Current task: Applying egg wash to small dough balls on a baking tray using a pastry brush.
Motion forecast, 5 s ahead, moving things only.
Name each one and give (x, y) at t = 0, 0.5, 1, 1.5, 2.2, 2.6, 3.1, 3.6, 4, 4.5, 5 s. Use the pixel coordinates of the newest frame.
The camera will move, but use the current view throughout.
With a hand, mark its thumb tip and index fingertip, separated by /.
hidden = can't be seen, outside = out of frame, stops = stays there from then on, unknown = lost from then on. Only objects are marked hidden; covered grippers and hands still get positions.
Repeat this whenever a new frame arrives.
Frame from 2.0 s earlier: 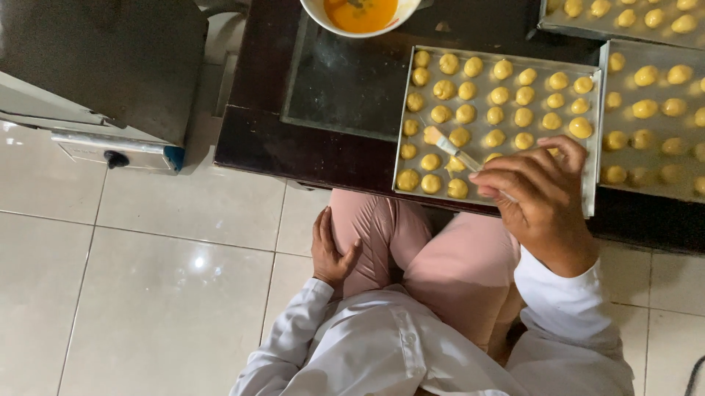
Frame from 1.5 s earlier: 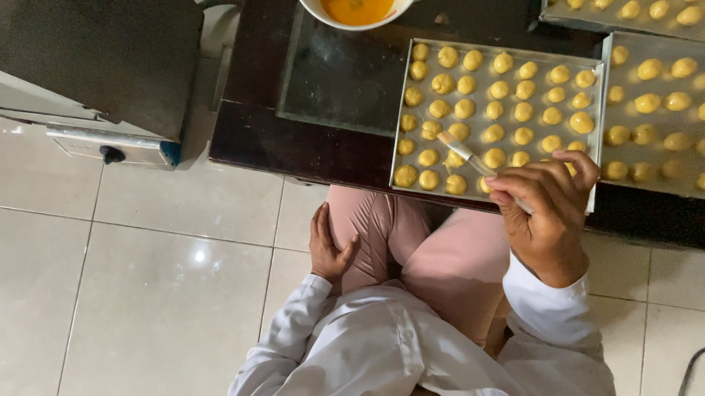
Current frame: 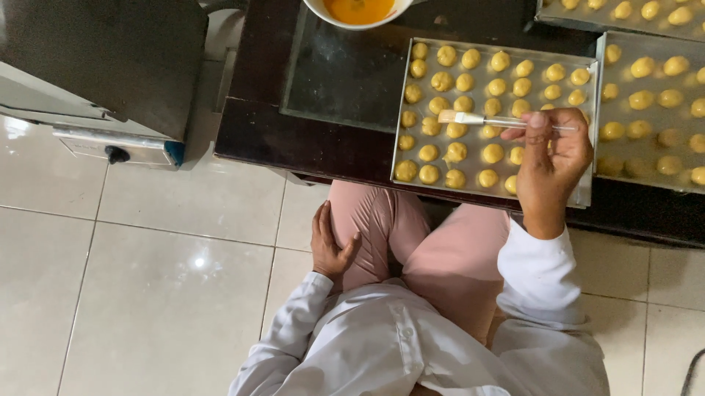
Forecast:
pastry brush with clear handle: (508, 122) (490, 117) (479, 128) (508, 126) (487, 157) (489, 155) (499, 153) (511, 144) (484, 162) (510, 160) (506, 178)
right hand: (540, 115)/(541, 119) (520, 107)/(512, 114) (499, 122)/(499, 123) (546, 119)/(535, 120) (515, 151)/(508, 153) (523, 151)/(516, 149) (535, 149)/(525, 147) (551, 132)/(546, 136) (520, 145)/(511, 152) (550, 143)/(544, 149) (541, 170)/(531, 169)

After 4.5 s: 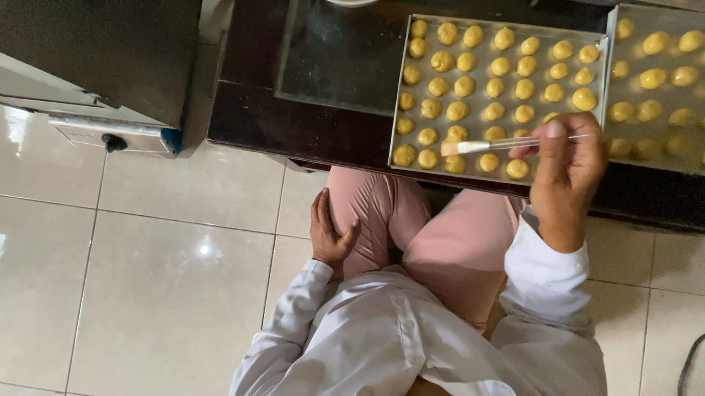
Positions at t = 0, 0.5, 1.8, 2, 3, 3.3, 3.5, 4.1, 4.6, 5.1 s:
pastry brush with clear handle: (514, 143) (510, 162) (548, 170) (557, 141) (592, 49) outside outside outside outside (551, 35)
right hand: (557, 125)/(551, 131) (547, 153)/(537, 152) (593, 166)/(589, 163) (627, 159)/(621, 152) (631, 44)/(614, 45) outside outside outside outside (568, 47)/(554, 37)

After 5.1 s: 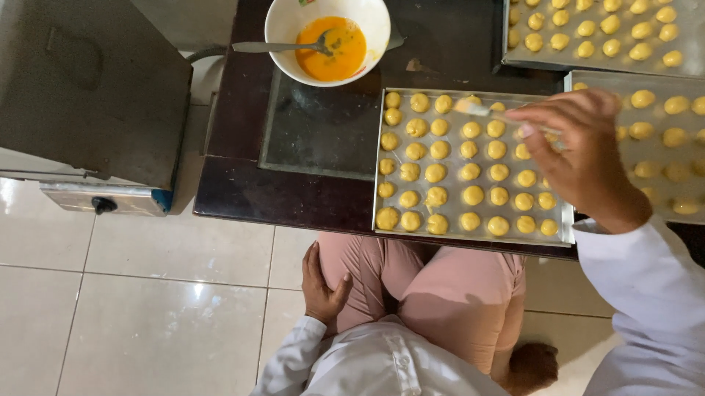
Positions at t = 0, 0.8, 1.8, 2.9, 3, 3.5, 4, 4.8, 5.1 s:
pastry brush with clear handle: (507, 118) (520, 102) (516, 65) (491, 127) (493, 126) (501, 120) (500, 122) (505, 116) (495, 121)
right hand: (523, 129)/(510, 118) (541, 95)/(525, 97) (536, 36)/(535, 52) (496, 126)/(493, 130) (504, 127)/(496, 129) (523, 101)/(518, 110) (518, 104)/(516, 115) (516, 88)/(522, 112) (513, 99)/(517, 123)

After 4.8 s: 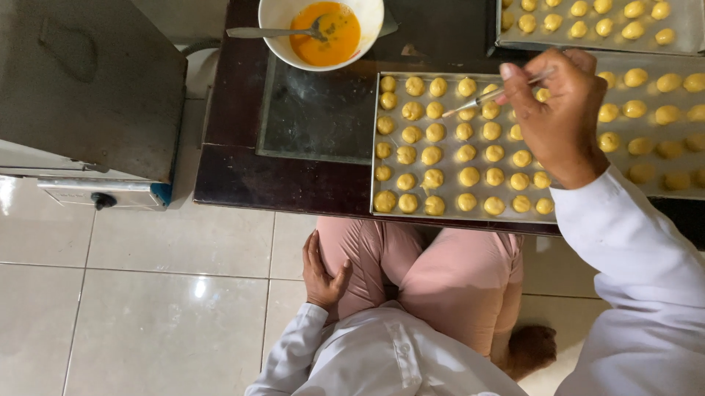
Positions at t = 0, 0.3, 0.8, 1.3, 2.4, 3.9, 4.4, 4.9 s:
pastry brush with clear handle: (498, 93) (488, 99) (504, 110) (497, 118) (501, 145) (475, 160) (488, 166) (484, 150)
right hand: (508, 64)/(514, 89) (505, 76)/(510, 99) (522, 90)/(533, 109) (507, 111)/(513, 116) (526, 141)/(521, 143) (481, 162)/(488, 174) (505, 164)/(507, 170) (508, 149)/(504, 161)

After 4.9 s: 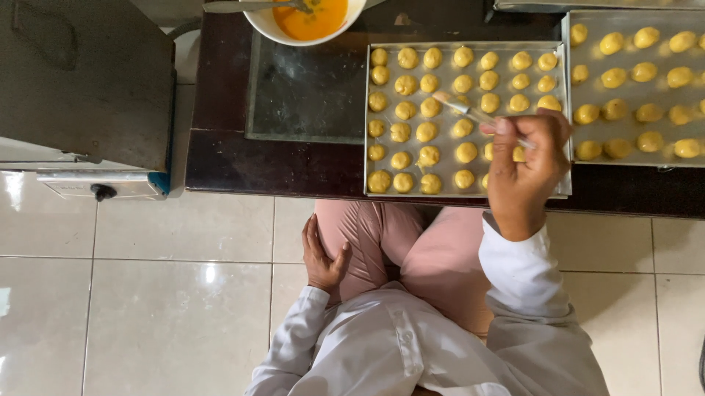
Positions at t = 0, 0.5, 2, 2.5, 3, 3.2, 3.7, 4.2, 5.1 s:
pastry brush with clear handle: (483, 120) (468, 137) (477, 127) (476, 113) (468, 118) (478, 119) (477, 125) (491, 142) (473, 157)
right hand: (508, 117)/(504, 130) (482, 138)/(485, 144) (489, 117)/(489, 133) (494, 107)/(491, 124) (483, 110)/(485, 119) (499, 114)/(499, 126) (497, 124)/(492, 129) (520, 143)/(509, 148) (494, 163)/(485, 161)

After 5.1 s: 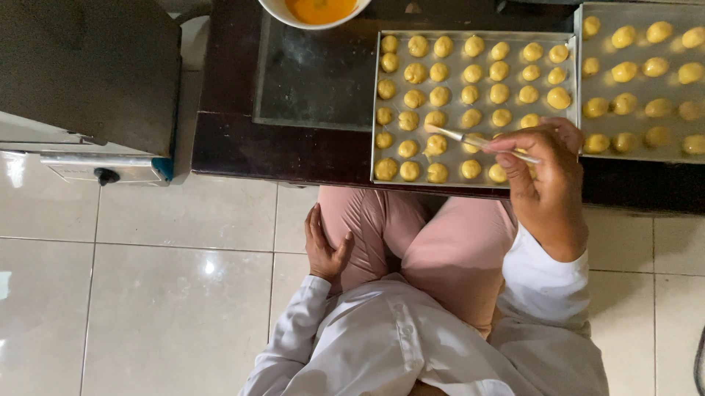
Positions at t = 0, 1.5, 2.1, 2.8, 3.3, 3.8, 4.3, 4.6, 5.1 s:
pastry brush with clear handle: (483, 144) (478, 113) (503, 133) (490, 140) (477, 156) (501, 155) (505, 152) (476, 163) (498, 157)
right hand: (504, 150)/(495, 149) (487, 108)/(497, 114) (533, 123)/(525, 139) (515, 153)/(510, 148) (500, 165)/(492, 161) (528, 164)/(521, 164) (540, 138)/(527, 152) (496, 155)/(501, 166) (526, 159)/(516, 158)

